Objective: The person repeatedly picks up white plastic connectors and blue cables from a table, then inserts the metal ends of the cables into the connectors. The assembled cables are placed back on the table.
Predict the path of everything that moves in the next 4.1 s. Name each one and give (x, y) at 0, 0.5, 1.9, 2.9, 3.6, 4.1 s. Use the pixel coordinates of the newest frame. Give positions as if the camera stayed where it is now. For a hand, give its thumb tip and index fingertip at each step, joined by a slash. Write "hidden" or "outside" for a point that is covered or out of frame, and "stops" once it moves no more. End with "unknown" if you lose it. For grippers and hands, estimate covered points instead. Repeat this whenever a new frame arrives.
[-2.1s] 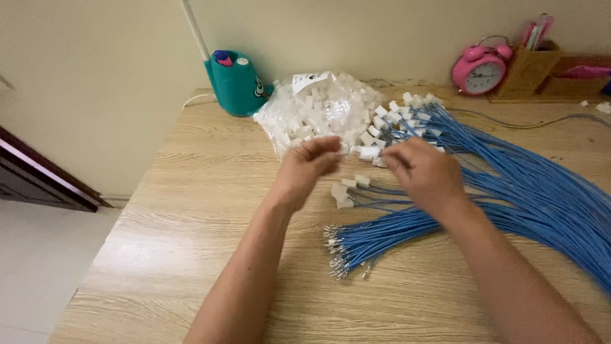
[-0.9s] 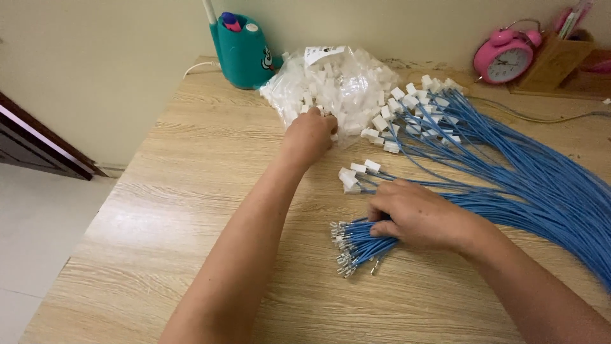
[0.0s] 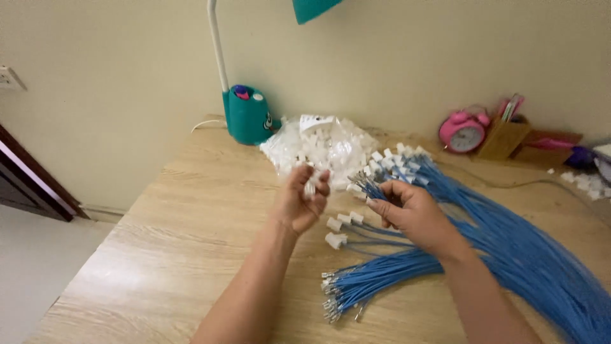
small bunch of blue cables: (374, 191) (382, 181) (403, 188) (409, 187) stops
white plastic connector: (311, 183) hidden (369, 192) (359, 182) stops
white plastic connector: hidden hidden (354, 222) (341, 215) stops
left hand: (313, 167)/(317, 170) (351, 175)/(352, 181) (368, 194)/(372, 181) (354, 185)/(361, 170) stops
right hand: (369, 203)/(374, 206) (381, 190)/(379, 199) (382, 184)/(385, 190) (389, 195)/(393, 193) (394, 193)/(397, 206) (391, 197)/(395, 205)

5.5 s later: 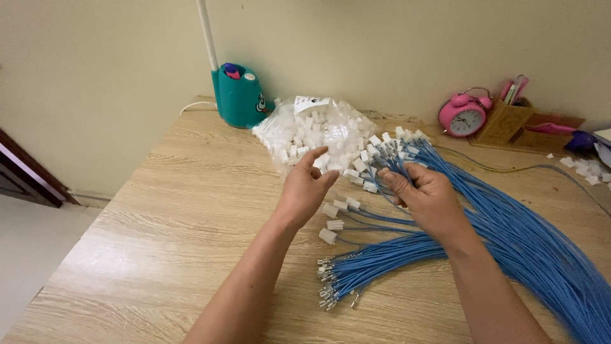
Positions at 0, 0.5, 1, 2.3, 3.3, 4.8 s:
small bunch of blue cables: (399, 170) (389, 175) (392, 180) (398, 180) (385, 185) (388, 177)
white plastic connector: hidden hidden (344, 185) (360, 172) (363, 180) (321, 207)
left hand: (336, 177)/(326, 154) (362, 173)/(363, 169) (340, 180)/(343, 150) (351, 162)/(354, 160) (358, 170)/(357, 170) (324, 180)/(317, 161)
right hand: (386, 170)/(384, 185) (379, 178)/(378, 189) (380, 184)/(382, 190) (379, 183)/(385, 187) (377, 186)/(380, 189) (382, 177)/(378, 187)

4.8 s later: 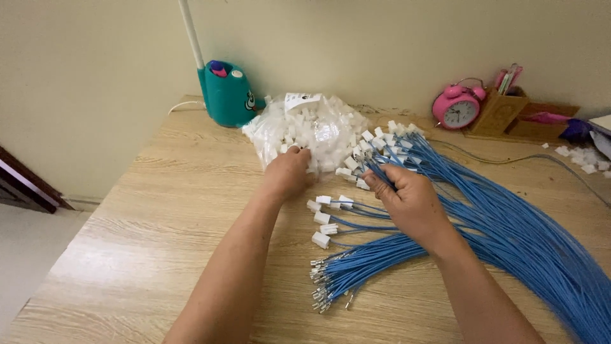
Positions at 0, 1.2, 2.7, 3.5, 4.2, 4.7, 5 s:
small bunch of blue cables: (379, 174) (394, 167) (406, 162) (404, 169) (415, 172) (404, 178) (398, 178)
white plastic connector: hidden (351, 170) (351, 166) (362, 158) (364, 169) stops
left hand: (315, 178)/(308, 159) (348, 160)/(351, 153) (349, 168)/(352, 152) (353, 162)/(359, 149) (356, 171)/(363, 158) (357, 176)/(360, 162) (358, 178)/(360, 164)
right hand: (372, 174)/(369, 184) (378, 166)/(376, 179) (392, 167)/(395, 184) (389, 175)/(390, 187) (395, 178)/(398, 187) (386, 177)/(391, 189) (382, 180)/(385, 185)

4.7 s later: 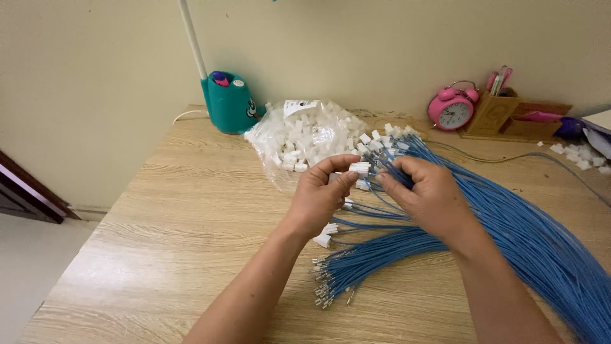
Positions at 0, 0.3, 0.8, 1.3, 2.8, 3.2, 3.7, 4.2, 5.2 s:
small bunch of blue cables: (398, 175) (393, 175) (403, 161) (383, 171) (399, 171) (399, 180) (411, 171) (410, 172) (391, 179)
white plastic connector: (359, 168) (359, 171) (340, 173) hidden hidden hidden hidden hidden hidden
left hand: (354, 175)/(357, 161) (355, 177)/(357, 164) (340, 178)/(339, 164) (353, 157)/(358, 152) (344, 161)/(350, 150) (339, 154)/(351, 148) (347, 167)/(349, 149) (353, 172)/(351, 147) (362, 179)/(358, 157)
right hand: (381, 175)/(386, 186) (378, 177)/(380, 182) (388, 161)/(380, 169) (378, 171)/(369, 195) (381, 173)/(381, 182) (377, 181)/(376, 188) (385, 176)/(388, 173) (388, 175)/(392, 173) (376, 180)/(378, 175)

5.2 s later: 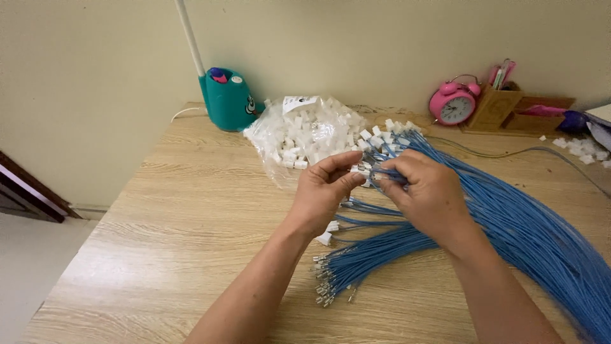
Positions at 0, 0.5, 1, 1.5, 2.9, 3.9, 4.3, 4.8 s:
small bunch of blue cables: (391, 175) (404, 163) (381, 171) (394, 162) (405, 160) (400, 172) (390, 175) (424, 148)
white plastic connector: hidden hidden hidden hidden (352, 155) (361, 166) (361, 168) (324, 192)
left hand: (362, 175)/(358, 153) (341, 167)/(334, 147) (368, 166)/(372, 154) (358, 162)/(361, 160) (344, 160)/(352, 145) (351, 164)/(362, 152) (351, 166)/(359, 157) (317, 172)/(327, 157)
right hand: (376, 177)/(378, 172) (389, 160)/(375, 168) (377, 171)/(368, 191) (383, 164)/(380, 173) (391, 157)/(390, 178) (383, 170)/(384, 181) (375, 174)/(375, 176) (406, 148)/(394, 155)

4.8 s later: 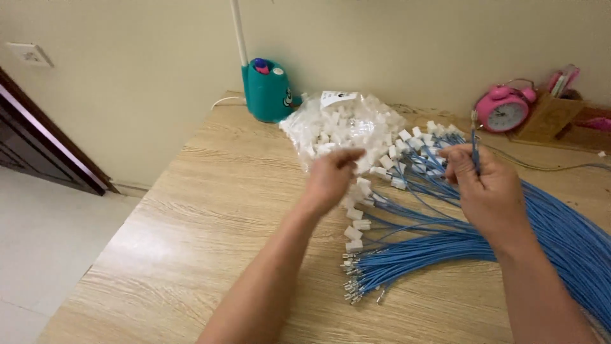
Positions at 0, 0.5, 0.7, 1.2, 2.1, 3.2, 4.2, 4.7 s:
small bunch of blue cables: (475, 153) (464, 145) (468, 144) (454, 151) (450, 150) (455, 160) (471, 169) (470, 171)
handful of white plastic connectors: hidden hidden hidden hidden (302, 149) (388, 169) stops
left hand: (355, 169)/(367, 154) (341, 164)/(340, 149) (342, 163)/(341, 149) (343, 172)/(340, 158) (305, 135)/(304, 134) (387, 145)/(404, 146) (385, 137)/(400, 152) (389, 136)/(399, 160)
right hand: (456, 151)/(440, 158) (460, 149)/(459, 146) (458, 151)/(454, 145) (448, 157)/(434, 149) (445, 159)/(427, 158) (438, 161)/(430, 165) (439, 175)/(439, 174) (438, 174)/(437, 173)

